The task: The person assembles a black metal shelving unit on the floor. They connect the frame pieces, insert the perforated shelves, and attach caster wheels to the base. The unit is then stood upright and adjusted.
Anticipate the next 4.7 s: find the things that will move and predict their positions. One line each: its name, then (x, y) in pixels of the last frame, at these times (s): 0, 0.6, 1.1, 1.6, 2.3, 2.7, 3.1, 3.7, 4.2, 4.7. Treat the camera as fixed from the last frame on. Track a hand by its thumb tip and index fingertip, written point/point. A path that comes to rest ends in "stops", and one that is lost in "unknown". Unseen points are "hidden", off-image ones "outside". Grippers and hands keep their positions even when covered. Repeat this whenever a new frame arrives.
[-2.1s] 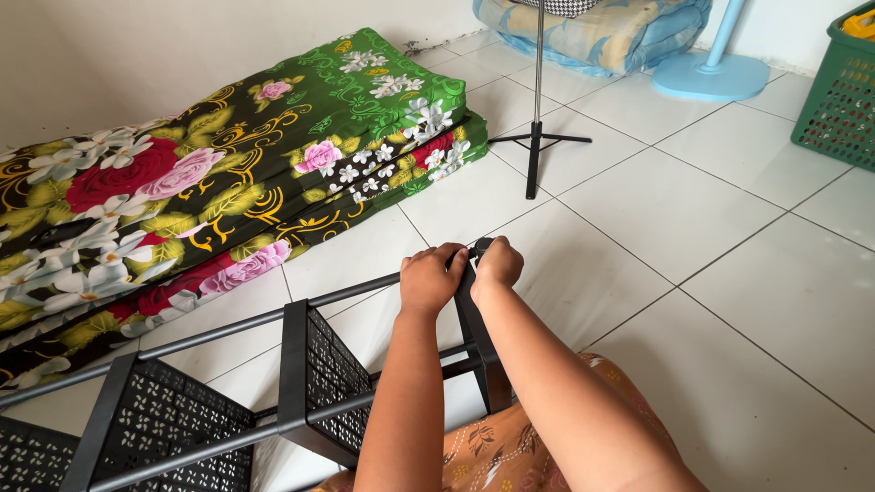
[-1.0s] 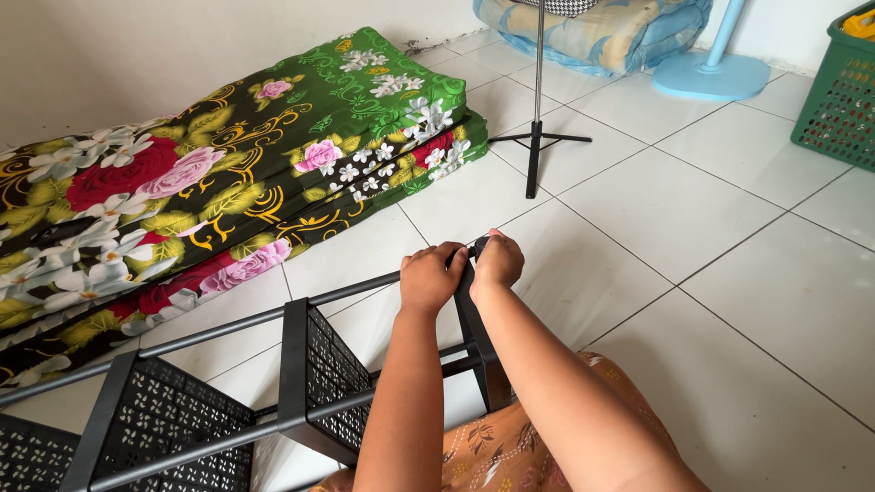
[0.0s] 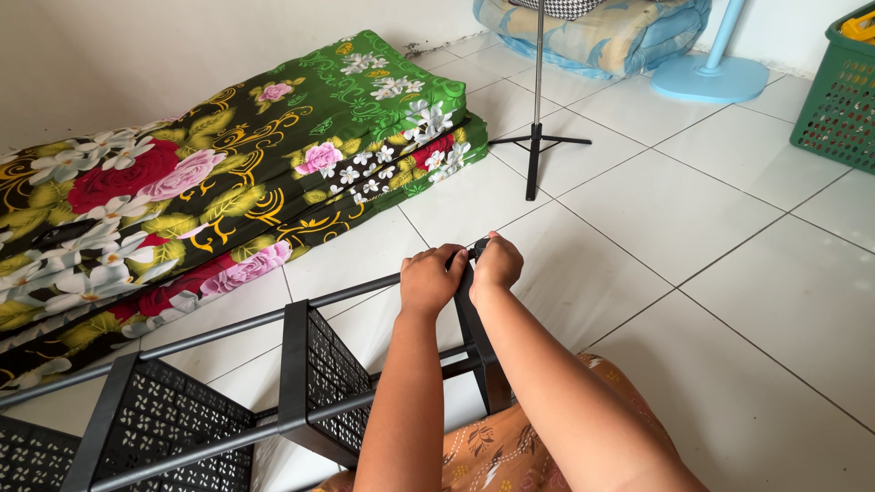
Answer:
right hand: (497, 243)/(490, 232) (496, 243)/(490, 232) (489, 241)/(490, 232) (484, 235)/(488, 234) stops

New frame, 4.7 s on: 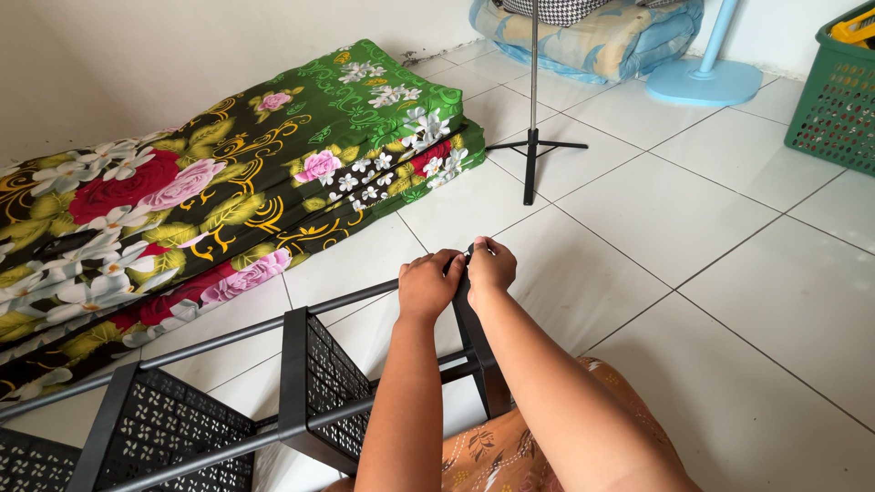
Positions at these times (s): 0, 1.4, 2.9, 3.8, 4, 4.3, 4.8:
black metal shelving unit: (253, 410) (253, 410) (252, 412) (254, 413) (254, 409) (259, 400) (262, 393)
left hand: (459, 259)/(458, 259) (459, 259)/(457, 259) (460, 260)/(458, 260) (460, 262)/(459, 265) (459, 259)/(456, 266) (459, 256)/(453, 268) (455, 255)/(446, 272)
right hand: (481, 240)/(480, 241) (479, 237)/(477, 245) (474, 237)/(475, 246) (475, 240)/(480, 259) (476, 234)/(483, 255) (469, 237)/(482, 266) (474, 257)/(471, 262)

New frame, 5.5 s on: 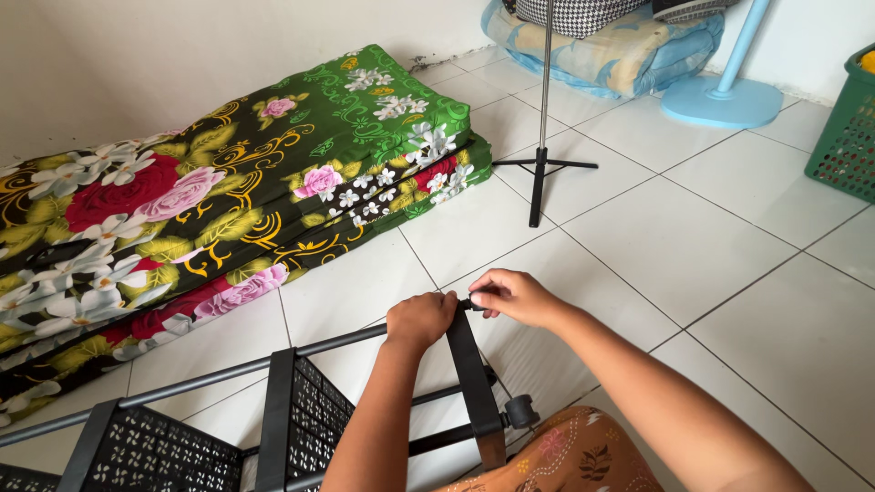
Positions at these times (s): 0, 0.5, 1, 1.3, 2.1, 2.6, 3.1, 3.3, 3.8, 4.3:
black metal shelving unit: (243, 443) (243, 435) (249, 429) (249, 431) (247, 425) (242, 432) (249, 433) stops
left hand: (452, 295)/(444, 314) (450, 294)/(438, 321) (446, 291)/(442, 318) (448, 292)/(443, 318) (454, 296)/(443, 316) (442, 295)/(433, 316) (423, 297)/(422, 331) stops
right hand: (476, 300)/(472, 293) (457, 283)/(452, 290) (464, 286)/(436, 290) (463, 289)/(436, 293) (447, 267)/(432, 302) (446, 275)/(435, 294) (441, 292)/(460, 305) (441, 294)/(466, 308) stops

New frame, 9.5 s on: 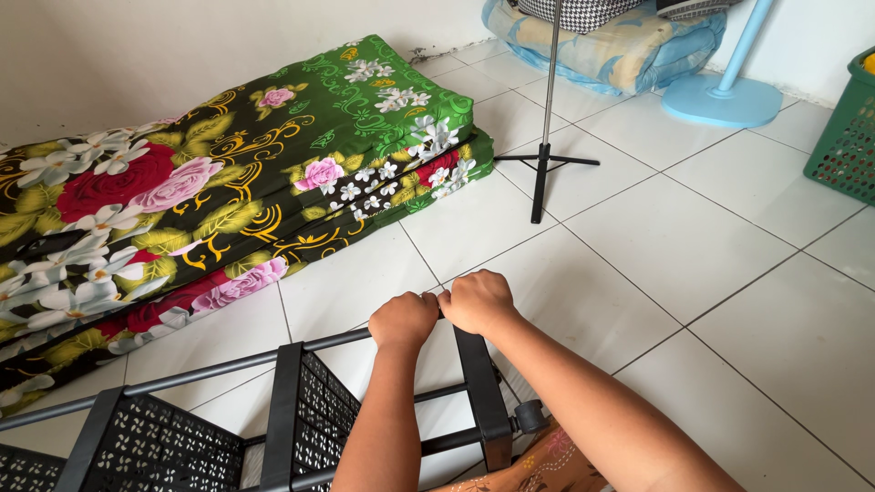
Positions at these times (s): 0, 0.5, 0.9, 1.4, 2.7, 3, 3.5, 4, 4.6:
right hand: (447, 293)/(468, 309) (447, 293)/(469, 309) (447, 293)/(468, 310) (447, 293)/(468, 309) (446, 294)/(468, 310) (446, 293)/(466, 308) (477, 263)/(460, 280) (462, 248)/(435, 293) (451, 258)/(447, 311)

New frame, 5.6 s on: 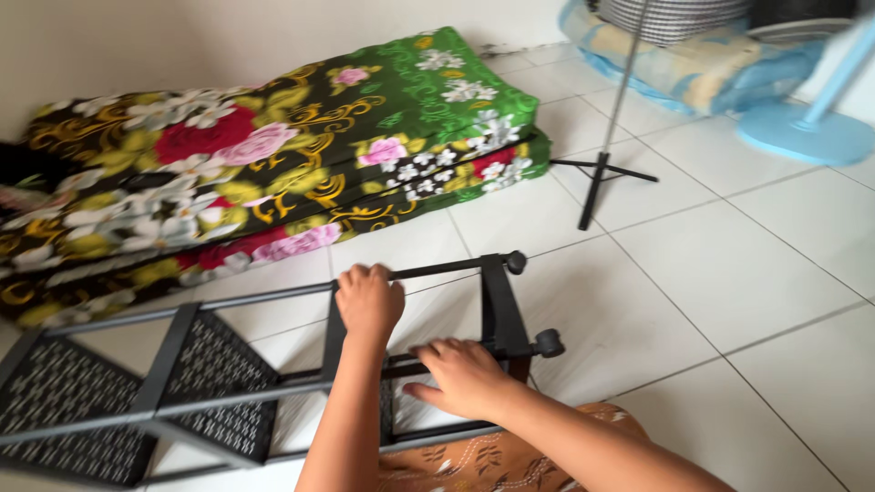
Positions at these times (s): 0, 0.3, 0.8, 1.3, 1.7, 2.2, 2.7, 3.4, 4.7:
black metal shelving unit: (280, 369) (297, 360) (382, 327) (414, 316) (407, 309) (345, 268) (361, 211) (398, 198) (410, 205)
black caster wheel: (515, 261) (520, 242) (598, 219) (636, 221) (623, 208) (581, 226) (567, 244) hidden hidden
left hand: (396, 280)/(385, 276) (376, 321)/(342, 300) (467, 296)/(430, 274) (407, 315)/(389, 317) (415, 301)/(403, 294) (394, 253)/(360, 230) (462, 270)/(448, 256) (479, 278)/(481, 262) (423, 282)/(414, 271)
right hand: (413, 383)/(425, 352) (432, 350)/(453, 338) (517, 315)/(530, 300) (483, 335)/(475, 290) (478, 313)/(456, 295) (451, 289)/(434, 252) (469, 262)/(479, 231) (496, 269)/(508, 230) (447, 268)/(448, 254)

